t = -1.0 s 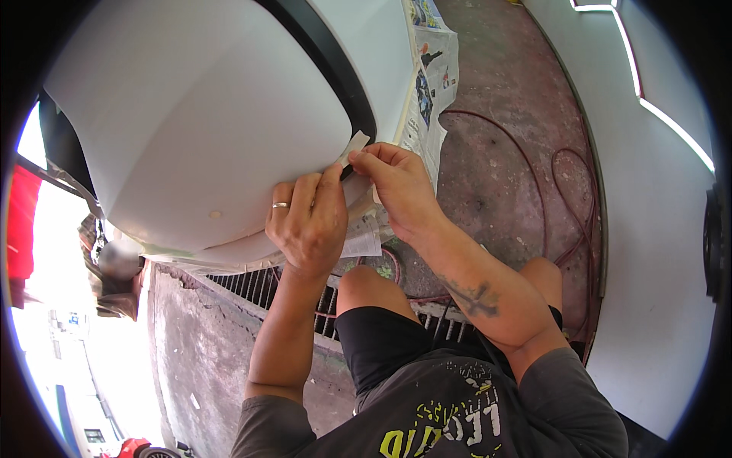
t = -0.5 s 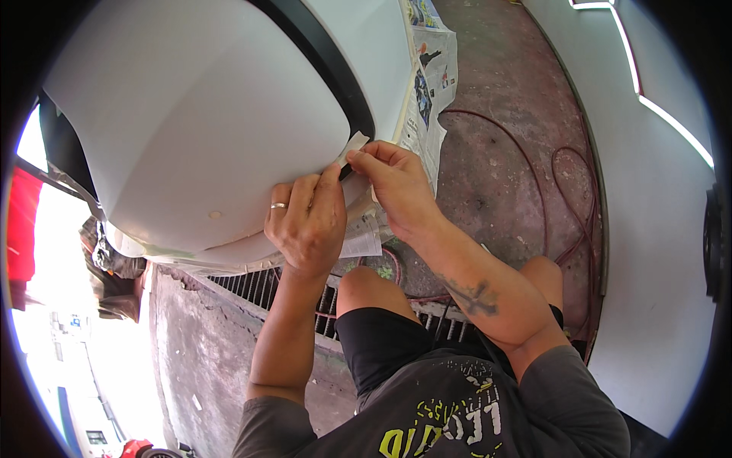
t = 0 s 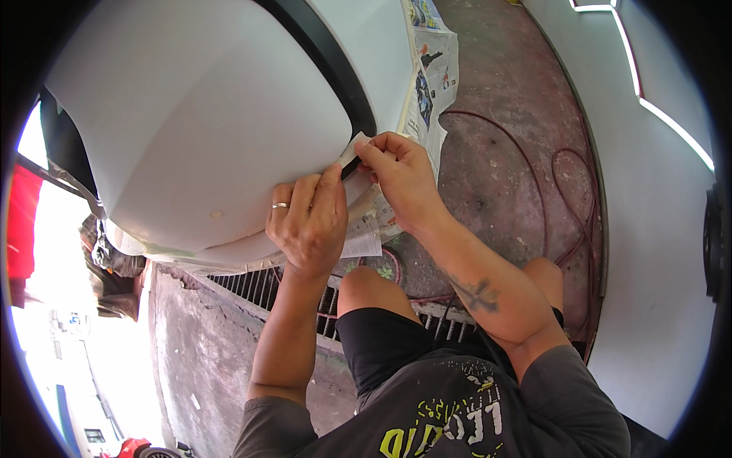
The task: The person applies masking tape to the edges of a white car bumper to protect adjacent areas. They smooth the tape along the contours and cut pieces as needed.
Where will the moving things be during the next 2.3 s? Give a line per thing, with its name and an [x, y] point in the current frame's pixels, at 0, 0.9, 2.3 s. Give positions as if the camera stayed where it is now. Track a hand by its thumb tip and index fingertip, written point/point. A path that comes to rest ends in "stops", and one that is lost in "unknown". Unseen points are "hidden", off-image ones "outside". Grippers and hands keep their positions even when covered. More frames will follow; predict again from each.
strip of masking tape: [353, 149] [374, 192] [417, 237]
left hand: [330, 177]/[335, 168] [359, 213]/[361, 208] [410, 250]/[415, 247]
right hand: [358, 143]/[359, 157] [388, 174]/[389, 193] [443, 248]/[445, 237]

